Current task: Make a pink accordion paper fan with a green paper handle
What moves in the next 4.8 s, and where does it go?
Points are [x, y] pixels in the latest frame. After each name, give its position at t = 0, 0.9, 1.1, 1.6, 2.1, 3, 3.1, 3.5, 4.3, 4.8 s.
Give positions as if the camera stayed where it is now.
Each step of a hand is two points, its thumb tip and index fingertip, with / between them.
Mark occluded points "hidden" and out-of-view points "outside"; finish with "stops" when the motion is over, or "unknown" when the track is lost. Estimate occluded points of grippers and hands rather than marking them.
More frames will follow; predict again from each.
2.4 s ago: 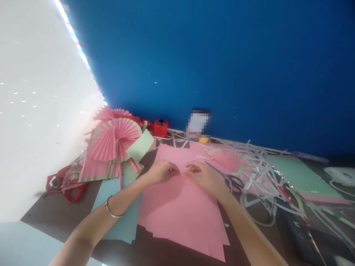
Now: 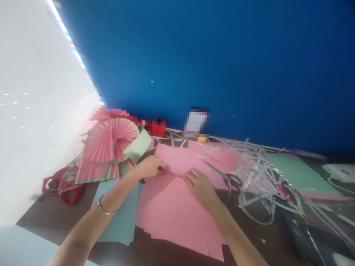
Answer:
left hand: [164, 170]/[164, 174] [163, 166]/[157, 169] [164, 168]/[159, 170] [164, 172]/[164, 176] [167, 169]/[163, 173] [166, 166]/[161, 166] [166, 167]/[161, 167] [167, 166]/[164, 168] [169, 172]/[170, 171] [165, 170]/[165, 174]

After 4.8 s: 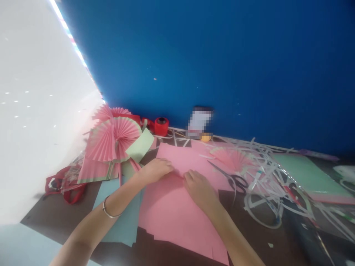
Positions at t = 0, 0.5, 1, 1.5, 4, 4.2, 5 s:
left hand: [168, 170]/[168, 174] [166, 170]/[169, 174] [167, 169]/[173, 171] [167, 168]/[175, 168] unknown
right hand: [191, 181]/[187, 184] [194, 181]/[188, 184] [193, 176]/[189, 177] [190, 175]/[188, 176] [186, 177]/[188, 180] [185, 177]/[187, 179] [183, 179]/[182, 182]

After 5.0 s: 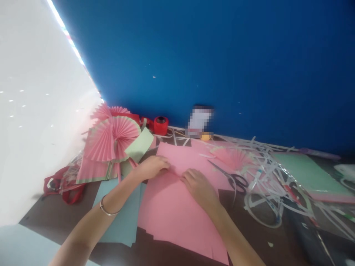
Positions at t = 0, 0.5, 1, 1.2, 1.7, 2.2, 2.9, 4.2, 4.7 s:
pink paper sheet with pleats: [176, 174] [176, 173] [175, 171] [175, 171] [176, 173] [179, 174] [181, 173] [184, 178] [185, 179]
left hand: [167, 169]/[168, 173] [165, 166]/[165, 170] [169, 165]/[163, 167] [167, 166]/[163, 166] [168, 167]/[165, 167] [173, 173]/[175, 171] [170, 163]/[171, 166] [171, 170]/[168, 172] [169, 175]/[166, 174]
right hand: [183, 178]/[182, 181] [185, 174]/[186, 178] [185, 172]/[186, 175] [185, 172]/[186, 174] [186, 175]/[186, 177] [185, 174]/[182, 177] [191, 167]/[191, 169] [200, 163]/[199, 160] [208, 161]/[207, 159]

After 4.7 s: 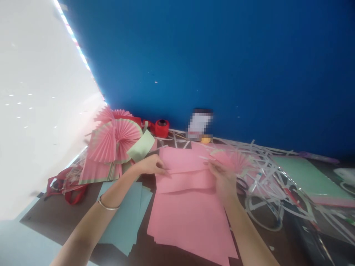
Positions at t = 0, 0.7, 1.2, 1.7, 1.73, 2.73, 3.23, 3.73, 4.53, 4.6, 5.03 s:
pink paper sheet with pleats: [185, 180] [189, 160] [182, 170] [181, 171] [181, 171] [181, 170] [181, 170] [184, 172] [188, 175] [188, 175] [188, 172]
light blue paper sheets: [123, 216] [123, 216] [123, 216] [123, 216] [123, 216] [123, 216] [123, 216] [127, 224] [128, 225] [127, 225] [124, 230]
left hand: [170, 176]/[167, 176] [165, 158]/[168, 160] [170, 168]/[172, 170] [170, 168]/[169, 170] [170, 167]/[169, 170] [168, 165]/[162, 167] [171, 167]/[163, 167] [178, 178]/[186, 168] [180, 181]/[185, 169] [178, 180]/[180, 165] [153, 141]/[160, 138]
right hand: [208, 163]/[207, 161] [214, 168]/[209, 161] [190, 177]/[187, 176] [190, 177]/[190, 181] [191, 176]/[192, 181] [194, 173]/[206, 183] [198, 177]/[189, 170] [195, 182]/[180, 173] [223, 199]/[208, 187] [223, 199]/[208, 187] [215, 194]/[207, 185]

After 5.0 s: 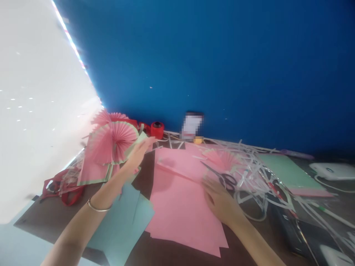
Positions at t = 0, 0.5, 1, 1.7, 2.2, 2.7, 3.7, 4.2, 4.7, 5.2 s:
pink paper sheet with pleats: [182, 171] [182, 170] [182, 170] [180, 168] [184, 172] [181, 163] [179, 165] [181, 165] [187, 177] [185, 179]
light blue paper sheets: [123, 222] [124, 217] [126, 213] stops
left hand: [149, 142]/[156, 139] [133, 116]/[131, 110] [157, 157]/[161, 157] [163, 168]/[167, 169] [167, 163]/[169, 165] [162, 162]/[163, 164] [161, 166]/[158, 168] [162, 164]/[163, 166] [179, 173]/[179, 174] [184, 178]/[182, 181]
right hand: [207, 190]/[200, 182] [154, 214]/[147, 206] [179, 191]/[166, 184] [198, 180]/[185, 174] [197, 171]/[195, 173] [198, 171]/[195, 173] [195, 173]/[197, 178] [199, 175]/[198, 179] [199, 176]/[198, 181] [187, 179]/[191, 185]

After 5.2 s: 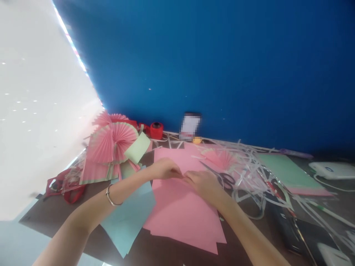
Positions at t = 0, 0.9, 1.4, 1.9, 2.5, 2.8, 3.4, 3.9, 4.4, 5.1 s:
pink paper sheet with pleats: [184, 178] [180, 182] [180, 180] [179, 179] [175, 180] [175, 180] [174, 177] stops
left hand: [182, 177]/[180, 179] [163, 173]/[157, 174] [161, 172]/[159, 173] [162, 174]/[163, 175] [162, 175]/[159, 179] [157, 173]/[159, 176] [160, 173]/[155, 175] [159, 173]/[153, 172] [159, 174]/[153, 172] [160, 173]/[164, 176]
right hand: [184, 177]/[189, 184] [199, 182]/[195, 179] [203, 179]/[199, 179] [202, 182]/[193, 179] [188, 182]/[183, 183] [195, 183]/[190, 187] [189, 178]/[194, 182] [196, 174]/[202, 182] [195, 174]/[201, 181] [191, 182]/[187, 183]

